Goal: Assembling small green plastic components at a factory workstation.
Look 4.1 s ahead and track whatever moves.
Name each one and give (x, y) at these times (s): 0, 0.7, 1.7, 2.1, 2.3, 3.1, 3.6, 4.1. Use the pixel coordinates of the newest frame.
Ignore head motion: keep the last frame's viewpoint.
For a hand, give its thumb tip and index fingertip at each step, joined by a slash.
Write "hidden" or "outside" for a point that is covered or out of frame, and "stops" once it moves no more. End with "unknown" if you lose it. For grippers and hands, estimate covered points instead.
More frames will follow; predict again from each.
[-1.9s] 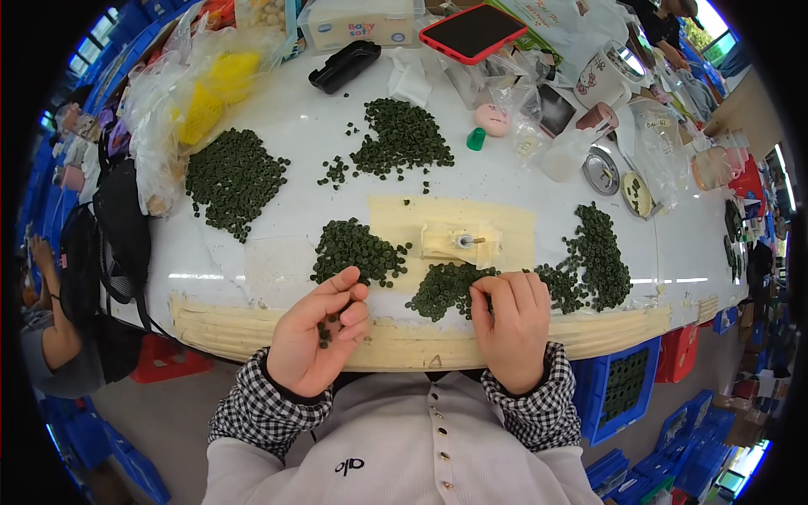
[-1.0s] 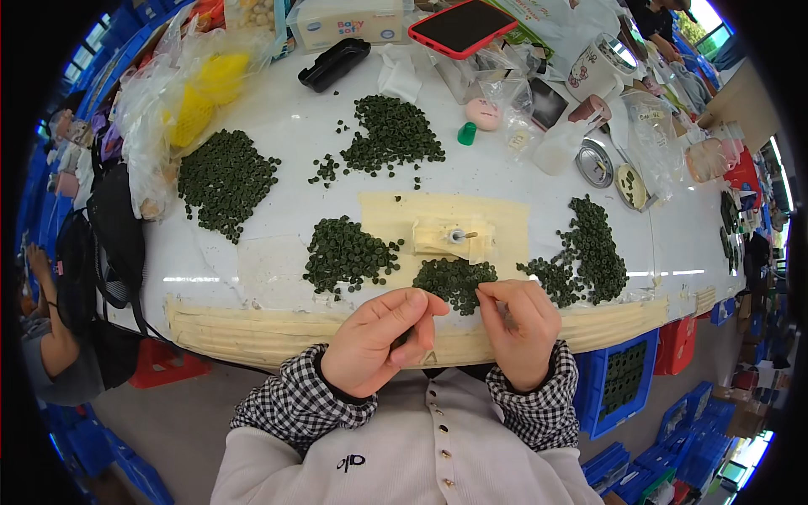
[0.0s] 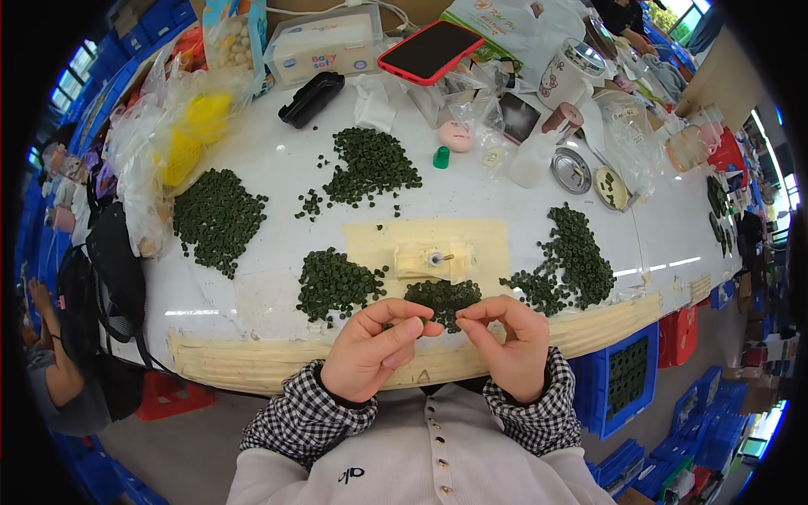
handful of small green plastic parts: hidden (386, 330) (389, 336) (388, 339) (388, 342) (336, 343) (401, 359) (403, 357)
small green plastic disc: (456, 317) (433, 326) (438, 333) (438, 332) (435, 334) hidden hidden hidden
left hand: (409, 324)/(426, 309) (423, 330)/(422, 323) (428, 336)/(434, 332) (425, 337)/(428, 337) (424, 340)/(426, 339) (334, 304)/(348, 295) (409, 325)/(441, 322) (408, 324)/(434, 319)
right hand: (466, 324)/(468, 314) (446, 329)/(443, 318) (451, 334)/(448, 324) (448, 337)/(448, 326) (446, 340)/(447, 329) (461, 316)/(465, 310) (467, 316)/(466, 306) (470, 315)/(466, 303)

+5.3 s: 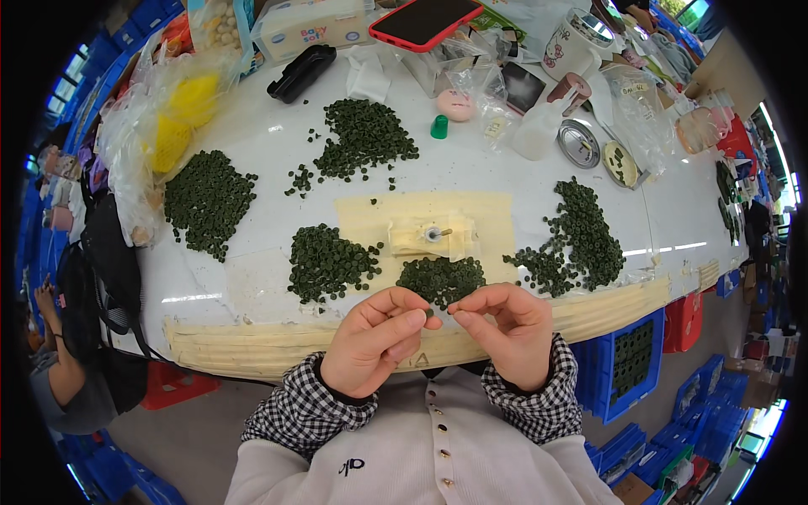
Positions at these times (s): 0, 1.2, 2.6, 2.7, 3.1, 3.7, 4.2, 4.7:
small green plastic disc: (429, 313) hidden (434, 312) (434, 311) (446, 329) (447, 327) (443, 324) (440, 324)
left hand: (412, 315)/(421, 307) (415, 305)/(434, 297) (430, 327)/(423, 315) (428, 325)/(424, 313) (433, 339)/(433, 328) (433, 332)/(444, 327) (432, 328)/(439, 322) (430, 329)/(435, 318)
right hand: (460, 318)/(461, 307) (449, 330)/(449, 324) (453, 323)/(448, 308) (455, 324)/(448, 308) (453, 338)/(452, 321) (453, 330)/(462, 318) (447, 329)/(456, 320) (450, 329)/(453, 319)

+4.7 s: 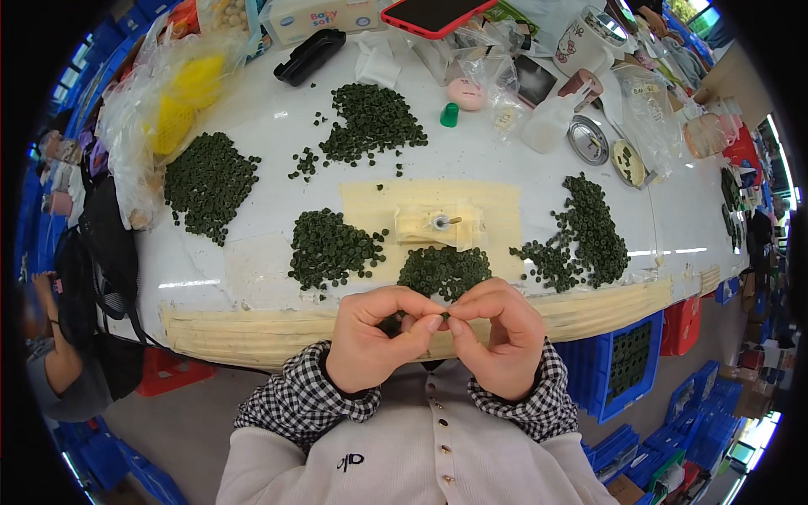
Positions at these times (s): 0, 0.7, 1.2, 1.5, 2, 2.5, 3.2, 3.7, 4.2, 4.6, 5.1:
handful of small green plastic parts: (390, 324) hidden hidden hidden hidden (392, 305) (390, 315) (380, 316) (389, 310) (390, 316) (390, 316)
small green plastic disc: hidden hidden hidden hidden (428, 292) (434, 294) (443, 307) (438, 295) (441, 295) (447, 305) (445, 317)
left hand: (434, 320)/(440, 309) (311, 265)/(326, 263) (391, 291)/(406, 281) (407, 297)/(430, 285) (410, 303)/(423, 285) (417, 307)/(426, 286) (437, 321)/(435, 304) (428, 307)/(431, 293) (434, 305)/(435, 295) (437, 315)/(445, 297) (437, 324)/(442, 309)
right hand: (454, 321)/(458, 311) (451, 283)/(456, 277) (465, 286)/(466, 275) (471, 289)/(471, 279) (473, 298)/(475, 286) (478, 289)/(481, 281) (455, 315)/(450, 300) (464, 316)/(449, 292) (466, 319)/(450, 294) (459, 318)/(457, 303) (457, 319)/(459, 310)

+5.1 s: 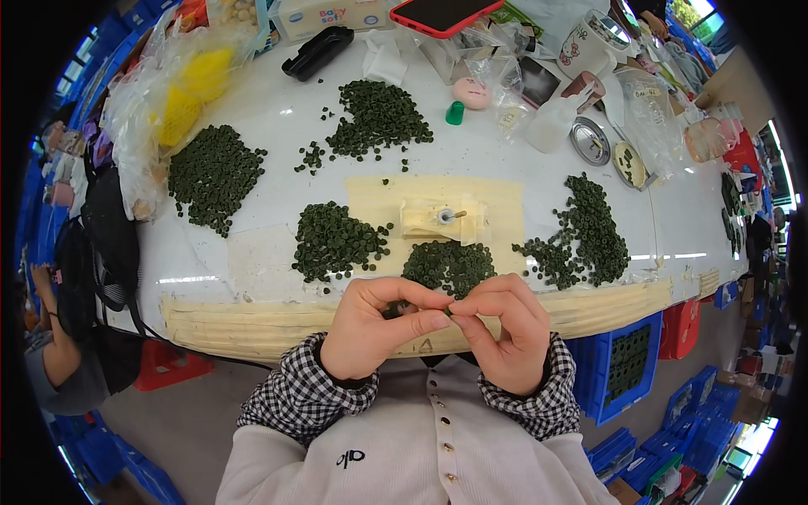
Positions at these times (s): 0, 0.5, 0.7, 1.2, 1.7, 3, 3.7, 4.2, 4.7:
handful of small green plastic parts: (394, 309) (391, 319) (392, 319) (369, 326) (347, 332) (356, 325) hidden hidden hidden
small green plastic disc: (448, 311) (445, 313) (449, 313) (411, 284) hidden hidden hidden hidden hidden
left hand: (440, 318)/(445, 303) (436, 321)/(442, 316) (436, 322)/(442, 318) (397, 291)/(407, 290) (365, 285)/(377, 264) (362, 275)/(389, 267) (400, 300)/(415, 285) (408, 295)/(422, 282) (410, 291)/(424, 279)
right hand: (460, 313)/(463, 303) (460, 317)/(462, 308) (458, 318)/(460, 309) (466, 302)/(470, 292) (455, 281)/(460, 275) (443, 292)/(435, 269) (466, 288)/(468, 281) (466, 287)/(472, 278) (469, 280)/(475, 276)

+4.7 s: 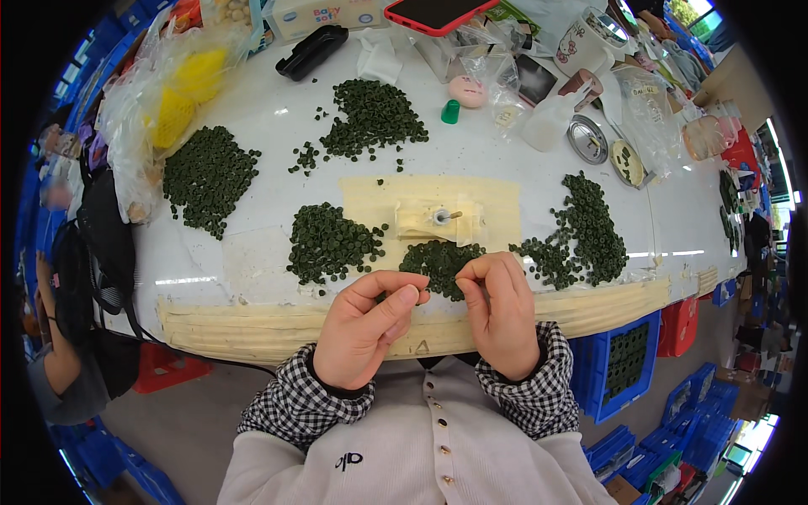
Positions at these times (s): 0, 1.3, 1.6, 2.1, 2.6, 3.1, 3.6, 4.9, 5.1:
small green plastic disc: hidden (444, 297) (442, 300) (446, 330) (447, 321) (447, 312) (445, 309) (447, 300) (448, 300)
left hand: (405, 293)/(419, 280) (437, 301)/(437, 295) (432, 305)/(436, 302) (434, 325)/(441, 328) (437, 324)/(444, 330) (438, 320)/(438, 304) (434, 317)/(430, 303) (433, 304)/(441, 292) (435, 304)/(443, 299)
right hand: (465, 281)/(471, 277) (457, 300)/(460, 289) (459, 307)/(462, 295) (456, 328)/(456, 318) (458, 333)/(464, 321) unknown

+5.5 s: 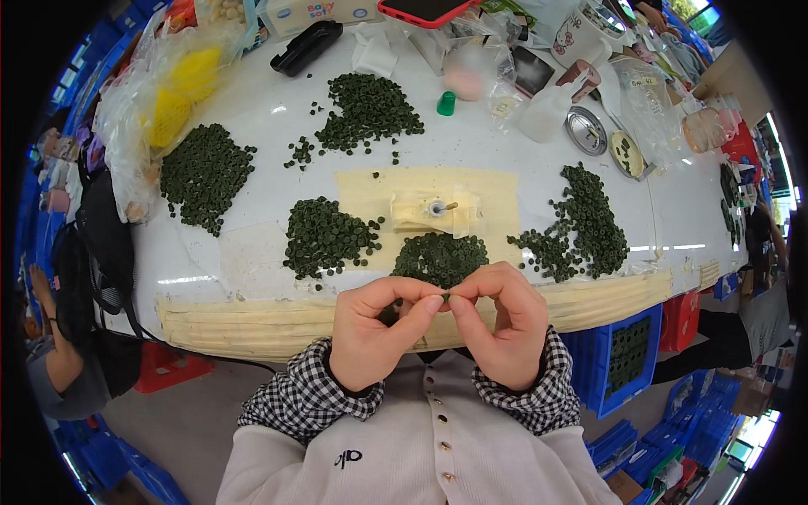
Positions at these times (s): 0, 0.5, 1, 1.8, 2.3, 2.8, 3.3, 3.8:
handful of small green plastic parts: (389, 313) (387, 316) (358, 319) (318, 311) (327, 323) (391, 305) (388, 321) hidden
small green plastic disc: (446, 298) (440, 301) (408, 303) hidden hidden hidden hidden hidden
left hand: (433, 305)/(437, 295) (430, 307)/(433, 299) (400, 309)/(403, 303) (321, 270)/(332, 279) (341, 270)/(357, 242) (394, 262)/(426, 264) (410, 280)/(428, 273) (428, 307)/(446, 306)
right hand: (457, 301)/(464, 293) (453, 304)/(458, 295) (432, 309)/(436, 299) (474, 293)/(475, 280) (461, 300)/(459, 278) (471, 294)/(471, 277) (470, 293)/(472, 277) (477, 287)/(474, 271)

